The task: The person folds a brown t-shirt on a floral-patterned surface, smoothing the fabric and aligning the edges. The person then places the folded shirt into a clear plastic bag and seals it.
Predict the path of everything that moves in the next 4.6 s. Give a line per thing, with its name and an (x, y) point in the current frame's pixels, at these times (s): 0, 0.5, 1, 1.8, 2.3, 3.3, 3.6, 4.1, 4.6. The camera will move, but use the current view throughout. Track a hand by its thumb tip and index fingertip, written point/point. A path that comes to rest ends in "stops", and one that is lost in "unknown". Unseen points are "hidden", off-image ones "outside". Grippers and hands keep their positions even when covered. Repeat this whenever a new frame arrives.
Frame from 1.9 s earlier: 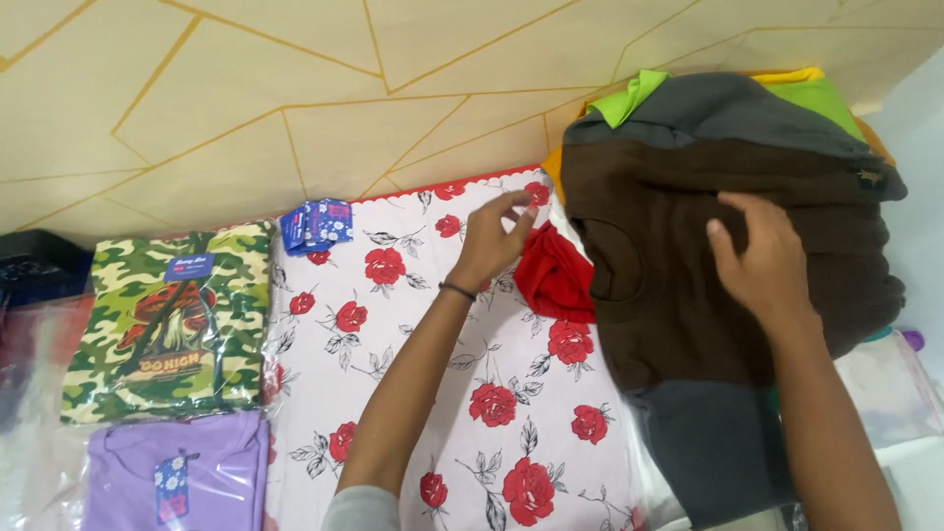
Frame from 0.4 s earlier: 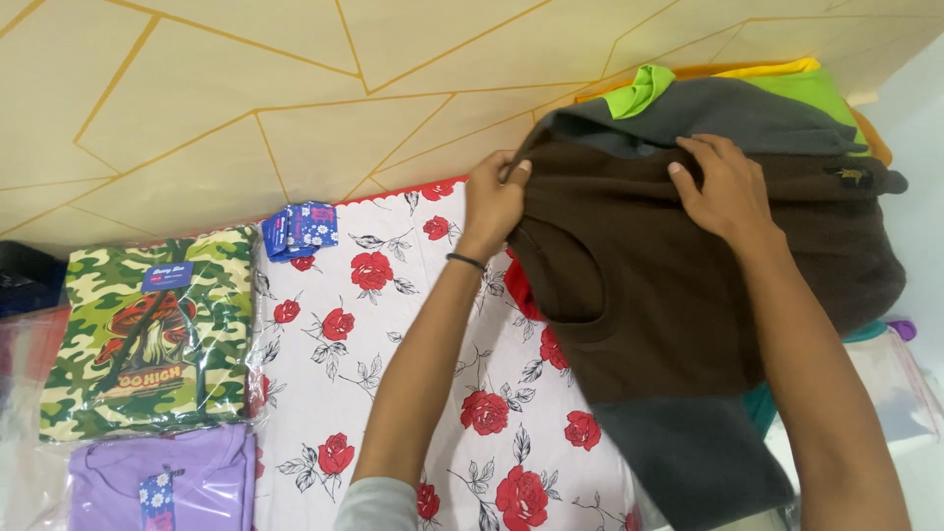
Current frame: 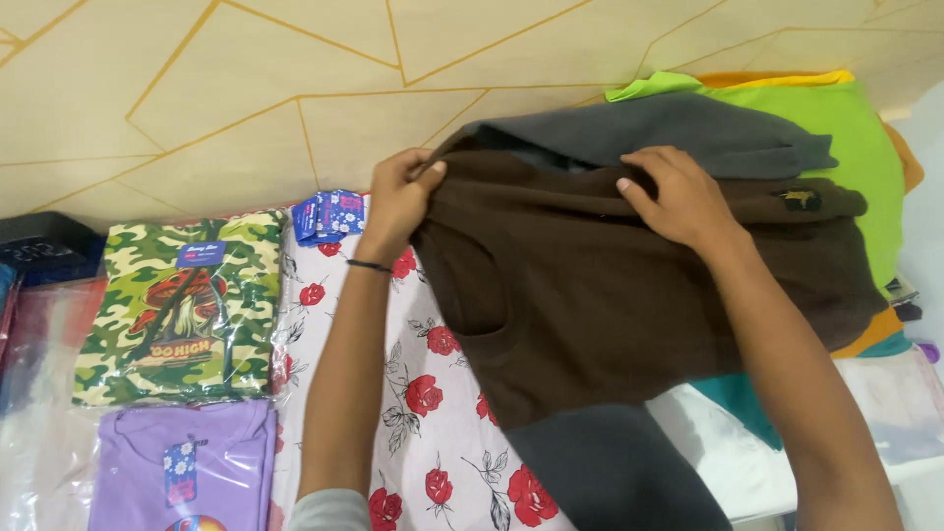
brown sweatshirt with gray sleeves: (619, 280) (542, 313) (496, 355) (493, 347) (500, 362) (439, 287) (434, 291) (453, 292) (451, 291)
left hand: (441, 162)/(448, 154) (344, 221)/(348, 215) (293, 266)/(295, 257) (299, 321)/(297, 294) (358, 423)/(323, 324) (302, 278)/(276, 247) (402, 456)/(406, 397) (305, 400)/(326, 367) (307, 385)/(322, 361)
right hand: (623, 183)/(624, 159) (521, 235)/(522, 205) (457, 296)/(456, 265) (465, 307)/(457, 239) (541, 366)/(490, 283) (460, 268)/(456, 206) (469, 303)/(458, 254) (531, 409)/(543, 385) (538, 385)/(545, 379)

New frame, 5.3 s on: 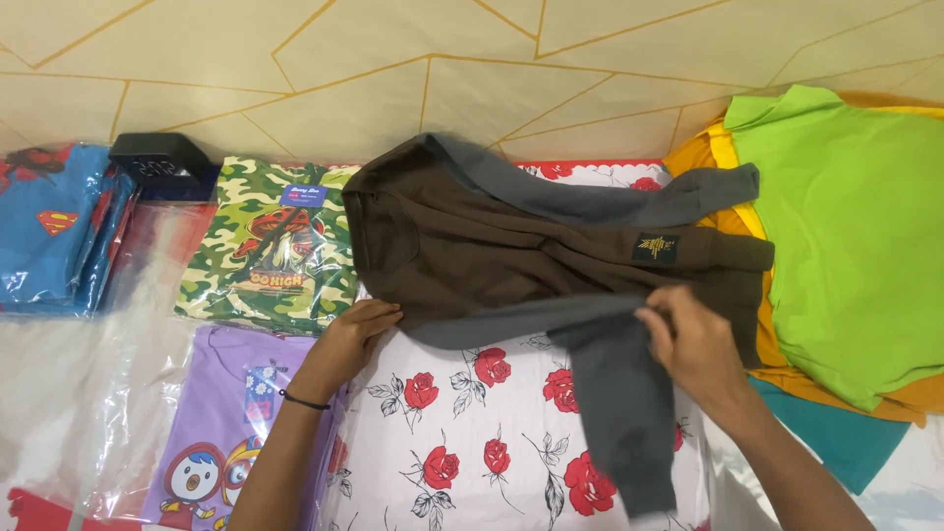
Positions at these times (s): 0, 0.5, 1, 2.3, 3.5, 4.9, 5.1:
brown sweatshirt with gray sleeves: (538, 263) (536, 259) (538, 241) (495, 252) (509, 279) (504, 299) (503, 299)
left hand: (385, 328)/(402, 317) (391, 312)/(399, 307) (341, 272)/(351, 268) (293, 159)/(300, 156) (304, 300)/(324, 308) (335, 332)/(302, 343) (331, 359)/(333, 332)
right hand: (645, 315)/(652, 306) (582, 372)/(618, 313) (616, 315)/(627, 282) (612, 148)/(616, 131) (646, 338)/(647, 319) (578, 446)/(562, 387) (573, 402)/(567, 389)

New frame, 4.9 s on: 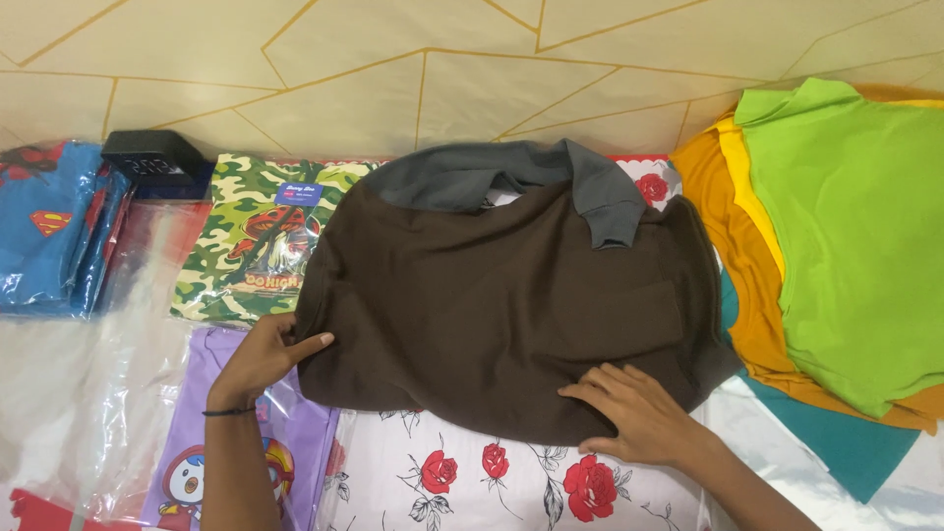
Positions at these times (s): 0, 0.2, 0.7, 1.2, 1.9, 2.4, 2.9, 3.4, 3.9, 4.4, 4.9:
brown sweatshirt with gray sleeves: (504, 302) (503, 302) (495, 271) (496, 260) (505, 253) (503, 252) (506, 270) (507, 270) (478, 270) (479, 283) (482, 292)
left hand: (332, 335)/(298, 347) (328, 363)/(330, 335) (328, 362)/(342, 363) (365, 340)/(379, 341) (390, 338)/(406, 295) (419, 342)/(404, 273) (410, 338)/(369, 254) (468, 345)/(465, 360) (434, 347)/(442, 341) (310, 370)/(327, 365) (334, 286)/(284, 262)
right hand: (579, 452)/(564, 392) (574, 409)/(568, 395) (598, 283)/(587, 277) (569, 235)/(564, 231) (506, 323)/(513, 323) (518, 321)/(513, 321) (546, 321)/(536, 333) (551, 310)/(534, 321) (562, 344)/(543, 296) (558, 432)/(537, 329) (611, 313)/(608, 298)

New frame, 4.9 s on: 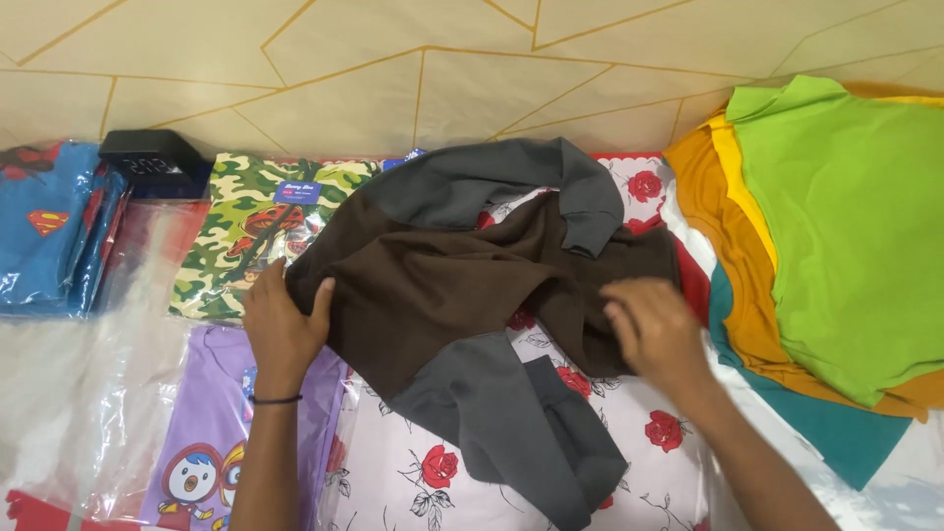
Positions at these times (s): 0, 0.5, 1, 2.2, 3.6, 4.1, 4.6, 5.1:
brown sweatshirt with gray sleeves: (479, 288) (480, 281) (480, 259) (467, 276) stops
left hand: (333, 283)/(284, 259) (343, 237)/(329, 232) (327, 210)/(290, 196) (247, 355)/(242, 353) (240, 342)/(248, 329) (274, 289)/(272, 301) (284, 292)/(271, 297) (286, 292)/(271, 296)
right hand: (607, 306)/(604, 291) (622, 242)/(622, 209) (612, 195)/(636, 153) (668, 365)/(646, 346) (673, 343)/(675, 323) (662, 335)/(668, 319) (657, 325)/(667, 295) (552, 432)/(543, 422)

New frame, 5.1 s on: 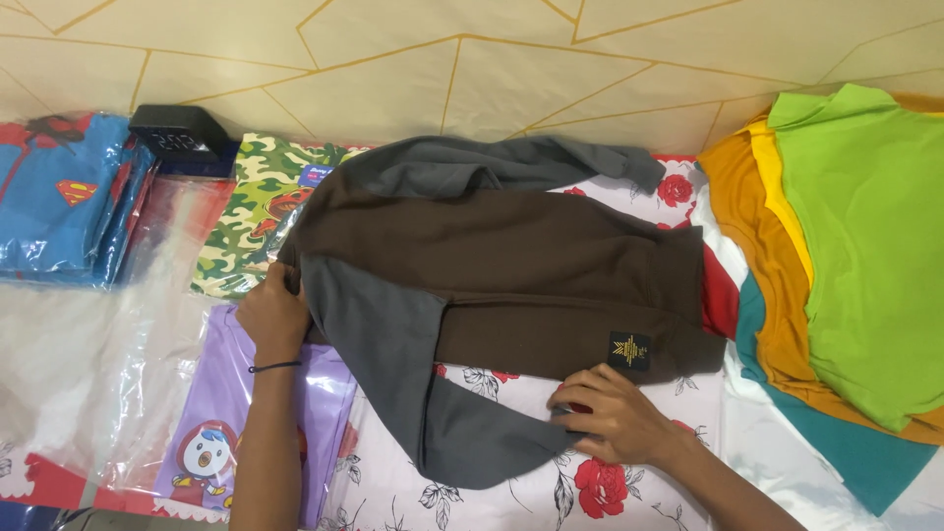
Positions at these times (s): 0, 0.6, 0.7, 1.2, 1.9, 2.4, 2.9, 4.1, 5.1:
brown sweatshirt with gray sleeves: (494, 273) (497, 264) (497, 264) (495, 264) (495, 263) (494, 263) (491, 263) (483, 292) (492, 260)
left hand: (304, 275)/(290, 278) (291, 299)/(289, 283) (287, 291)/(289, 280) (285, 287)/(298, 282) (285, 282)/(302, 276) (307, 320)/(321, 319) (306, 326)/(313, 324) (332, 315)/(311, 294) (272, 310)/(279, 302)
right hand: (566, 433)/(558, 424) (723, 292)/(715, 306) (720, 301)/(720, 326) (708, 364)/(691, 310) (696, 330)/(709, 320) (699, 339)/(719, 320) (696, 362)/(720, 334) (434, 251)/(443, 240) (460, 365)/(464, 364)

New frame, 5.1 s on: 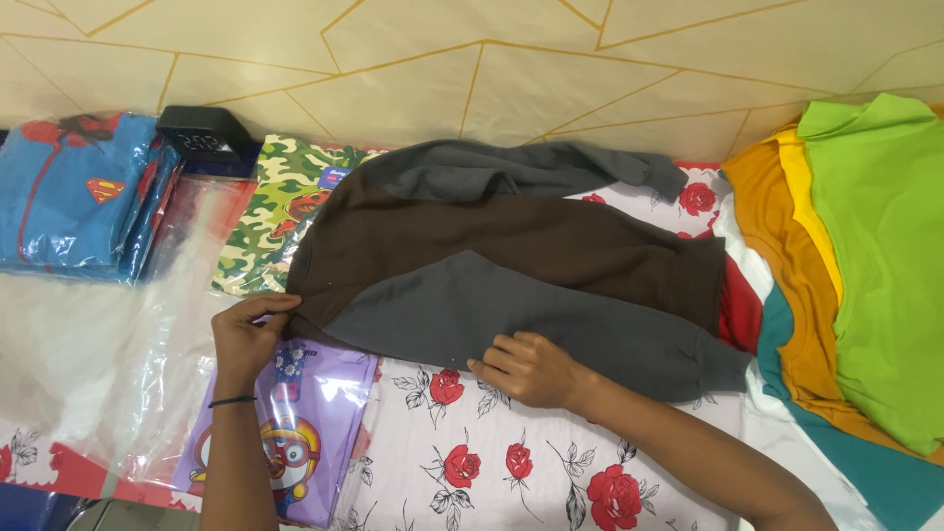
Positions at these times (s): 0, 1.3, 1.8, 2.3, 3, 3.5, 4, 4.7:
brown sweatshirt with gray sleeves: (509, 265) (507, 271) (513, 278) (507, 291) (507, 292) (517, 291) (515, 286) (508, 295)
left hand: (291, 309)/(297, 302) (400, 370)/(388, 287) (382, 354)/(401, 335) (434, 347)/(439, 303) (364, 300)/(349, 265) (347, 225)/(339, 207) (330, 216)/(325, 204) (337, 236)/(326, 211)
right hand: (476, 371)/(479, 370) (600, 405)/(606, 328) (674, 403)/(646, 385) (561, 396)/(560, 341) (641, 364)/(657, 305) (670, 253)/(674, 246) (681, 251)/(681, 239) (694, 298)/(691, 283)

